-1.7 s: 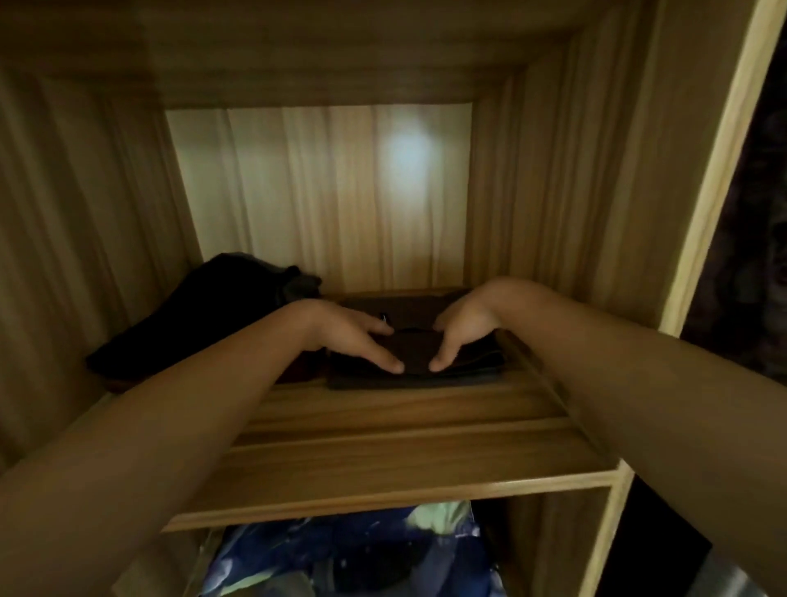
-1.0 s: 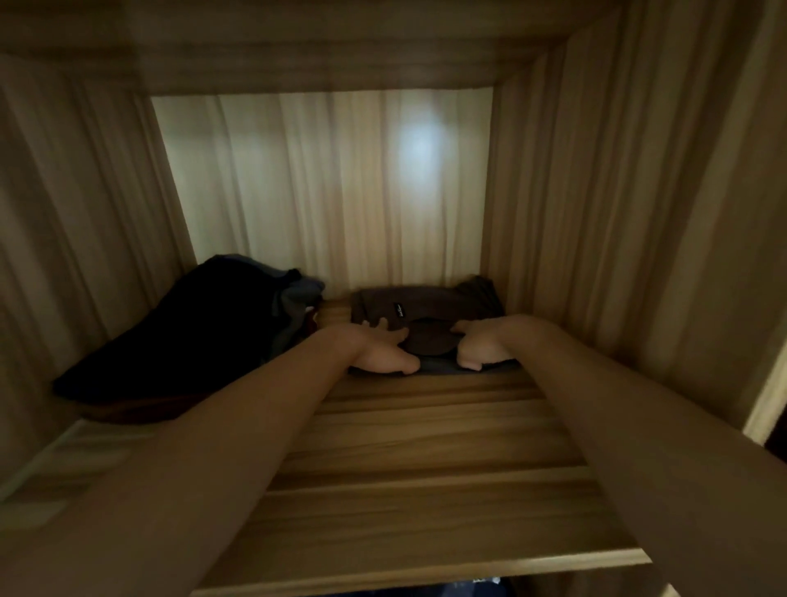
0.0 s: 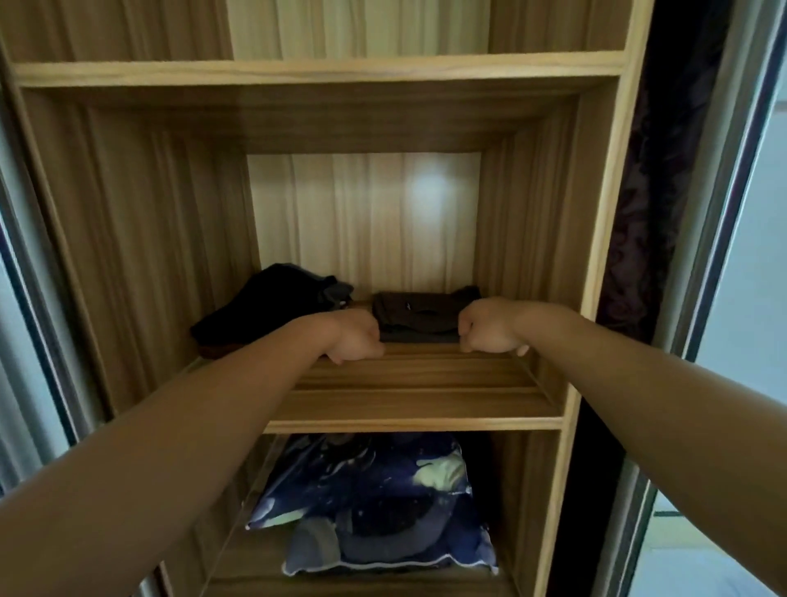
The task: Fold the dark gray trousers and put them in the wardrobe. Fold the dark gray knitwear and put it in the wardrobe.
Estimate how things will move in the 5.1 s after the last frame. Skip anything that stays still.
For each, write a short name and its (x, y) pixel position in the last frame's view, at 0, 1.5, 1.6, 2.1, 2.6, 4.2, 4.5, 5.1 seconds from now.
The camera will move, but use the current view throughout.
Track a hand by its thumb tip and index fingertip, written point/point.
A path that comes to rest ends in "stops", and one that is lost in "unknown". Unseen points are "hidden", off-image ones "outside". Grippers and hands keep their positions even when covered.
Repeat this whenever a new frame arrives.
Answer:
left hand: (383, 350)/(372, 356) outside outside outside unknown

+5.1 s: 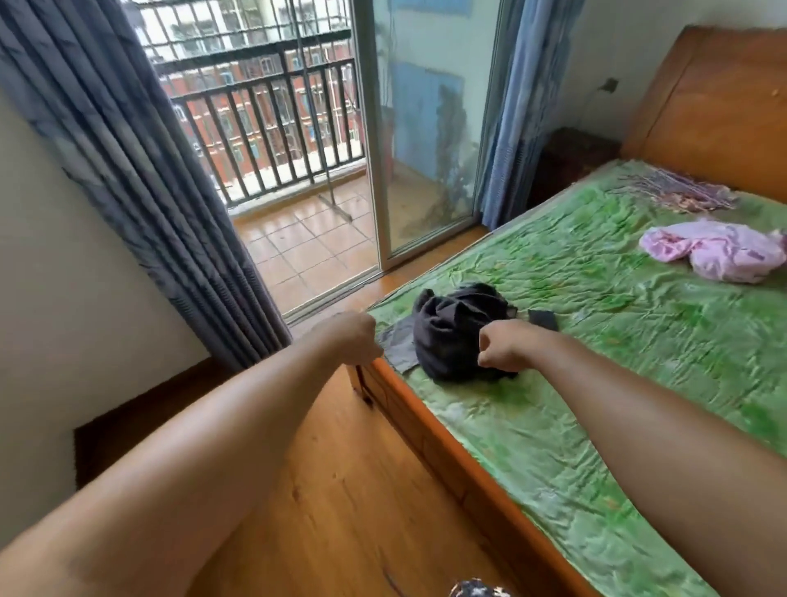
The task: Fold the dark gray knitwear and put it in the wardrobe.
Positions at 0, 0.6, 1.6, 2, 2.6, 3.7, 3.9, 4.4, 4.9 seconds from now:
dark gray knitted sweater: (457, 330) (457, 330) (461, 307) (486, 264) (604, 232) (648, 233) (662, 236) (715, 286) outside
left hand: (377, 348)/(368, 347) (430, 285)/(429, 283) (458, 288)/(462, 288) (513, 218)/(506, 213) (602, 168)/(612, 157) (751, 155)/(758, 156) (722, 167)/(726, 165) (727, 202)/(728, 196) outside
right hand: (481, 359)/(485, 360) (501, 303)/(502, 306) (477, 300)/(477, 307) (524, 258)/(541, 262) (733, 228)/(747, 218) (693, 249)/(692, 259) (752, 224)/(751, 231) outside outside

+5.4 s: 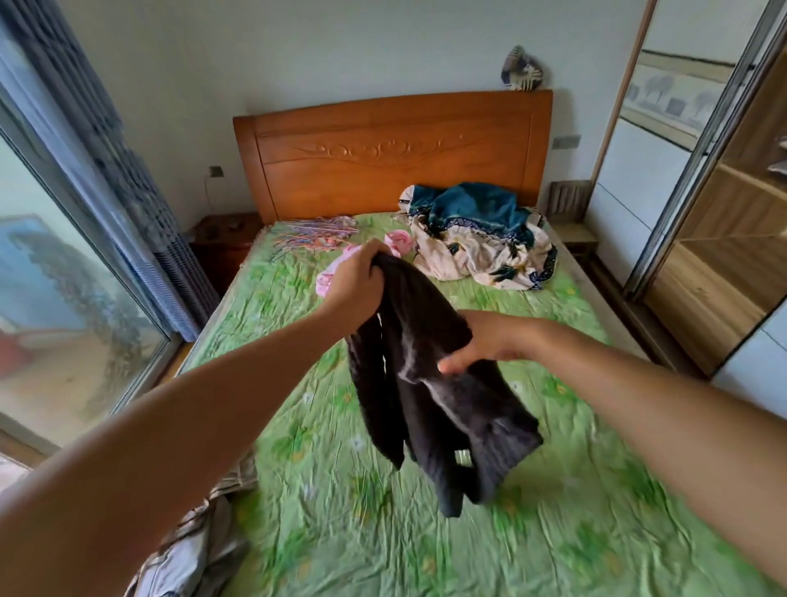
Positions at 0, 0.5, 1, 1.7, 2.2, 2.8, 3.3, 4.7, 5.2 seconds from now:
dark gray knitted sweater: (430, 375) (320, 354) (300, 432) (315, 571) (393, 468) (412, 444) (414, 442) (416, 467) (414, 473)
left hand: (367, 271)/(390, 259) (331, 224)/(325, 219) (216, 315)/(210, 289) (160, 354)/(175, 342) (270, 329)/(265, 330) (335, 364)/(342, 367) (372, 380)/(363, 365) (337, 585)/(337, 556) (367, 557)/(368, 522)
right hand: (443, 375)/(439, 343) (312, 419)/(359, 349) (443, 302)/(444, 283) (542, 380)/(548, 329) (518, 320)/(527, 315) (470, 343)/(466, 342) (436, 370)/(444, 359) (511, 569)/(525, 572) (456, 566)/(451, 532)

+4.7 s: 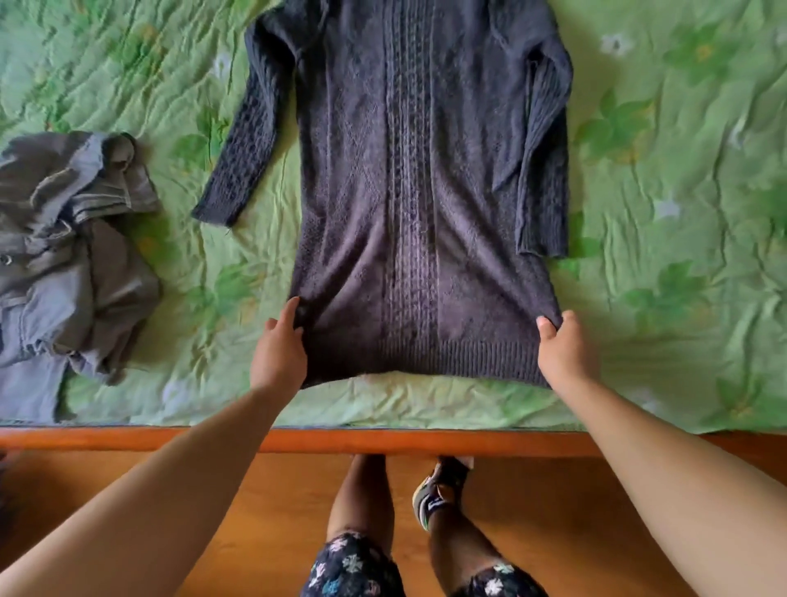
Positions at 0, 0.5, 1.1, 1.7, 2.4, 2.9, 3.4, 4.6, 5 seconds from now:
dark gray knitted sweater: (416, 179) (413, 189) (416, 181) (406, 168) (428, 162) (424, 159) (421, 175) (419, 163) (426, 174)
left hand: (296, 331)/(294, 299) (338, 301)/(338, 258) (222, 199)/(190, 192) (323, 208)/(328, 195) (369, 256)/(358, 246) (356, 261)/(354, 258) (335, 114)/(329, 95) (371, 148)/(355, 104) (476, 221)/(476, 198)
right hand: (546, 318)/(561, 320) (465, 314)/(464, 272) (396, 234)/(406, 207) (389, 189)/(399, 207) (419, 296)/(416, 288) (388, 297)/(388, 289) (391, 77)/(410, 74) (386, 112)/(387, 80) (544, 216)/(578, 202)

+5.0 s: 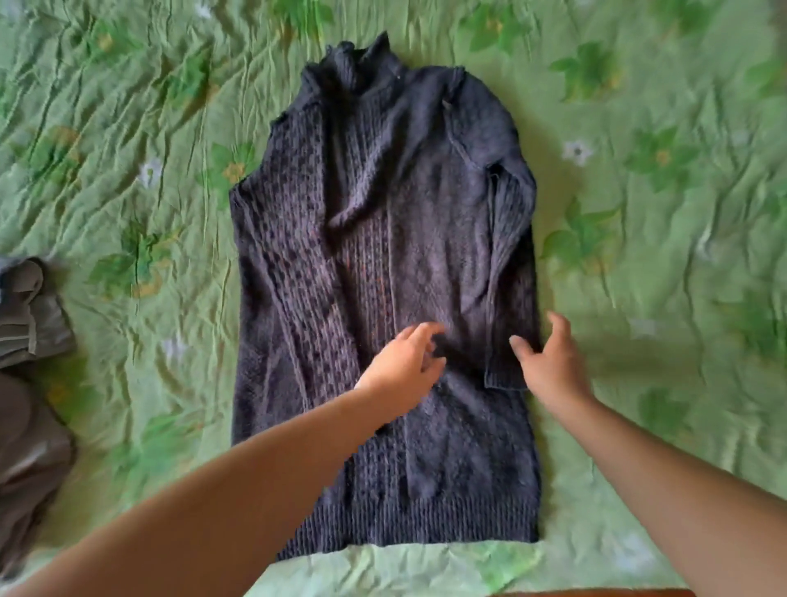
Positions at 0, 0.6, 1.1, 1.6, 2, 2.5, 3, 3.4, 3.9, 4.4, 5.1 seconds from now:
dark gray knitted sweater: (384, 302) (378, 305) (376, 289) (377, 286) (373, 298) (373, 286) stops
left hand: (441, 358)/(441, 326) (439, 329)/(457, 353) (409, 385)/(412, 385) (388, 301)/(383, 310) (442, 155)/(425, 143) (410, 148)/(399, 134) (400, 107)/(409, 83) (300, 124)/(288, 125) (277, 107)/(281, 69) (338, 300)/(333, 260) (336, 553)/(338, 471)
right hand: (514, 338)/(549, 319) (438, 413)/(424, 376) (428, 379)/(423, 379) (440, 285)/(438, 294) (436, 224)/(427, 200) (479, 183)/(486, 172) (482, 169)/(492, 161) (438, 104)/(462, 93) (420, 108)/(417, 68) (387, 326)/(393, 278) (442, 547)/(424, 457)

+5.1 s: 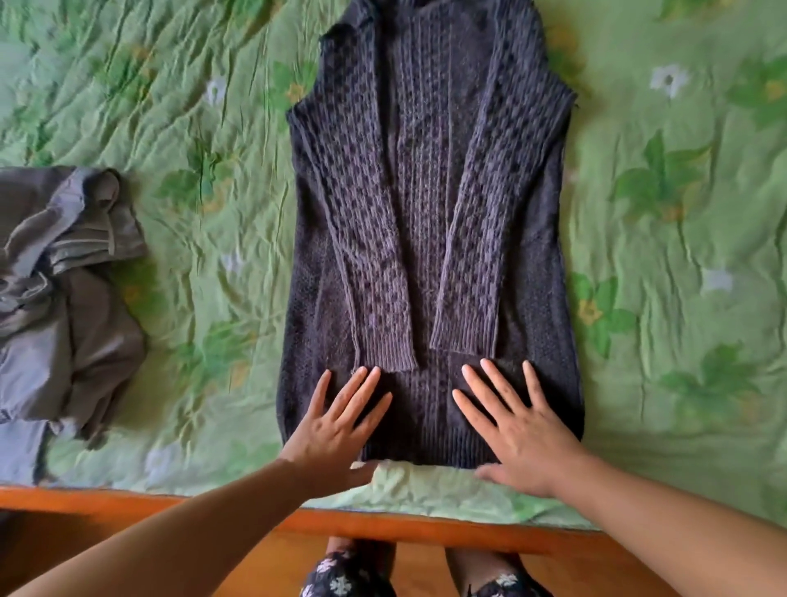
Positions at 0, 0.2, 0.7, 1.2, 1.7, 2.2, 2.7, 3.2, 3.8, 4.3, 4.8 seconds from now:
dark gray knitted sweater: (428, 228) (428, 228) (428, 228) (429, 226) (429, 213) (426, 135) (425, 130) (442, 247) stops
left hand: (374, 465)/(380, 393) (372, 396)/(378, 367) (373, 462)/(387, 388) (325, 454)/(335, 404) (303, 378)/(321, 364) (301, 55)/outside (357, 224)/(376, 188) (393, 315)/(393, 280) (339, 203)/(337, 196) (371, 314)/(363, 291) (374, 357)/(385, 307)
right hand: (476, 473)/(465, 391) (476, 382)/(473, 348) (472, 403)/(472, 357) (566, 428)/(536, 410) (553, 382)/(527, 366) (550, 67)/(568, 14) (504, 209)/(490, 200) (465, 324)/(493, 308) (540, 207)/(540, 197) (484, 314)/(504, 298) (514, 362)/(506, 343)

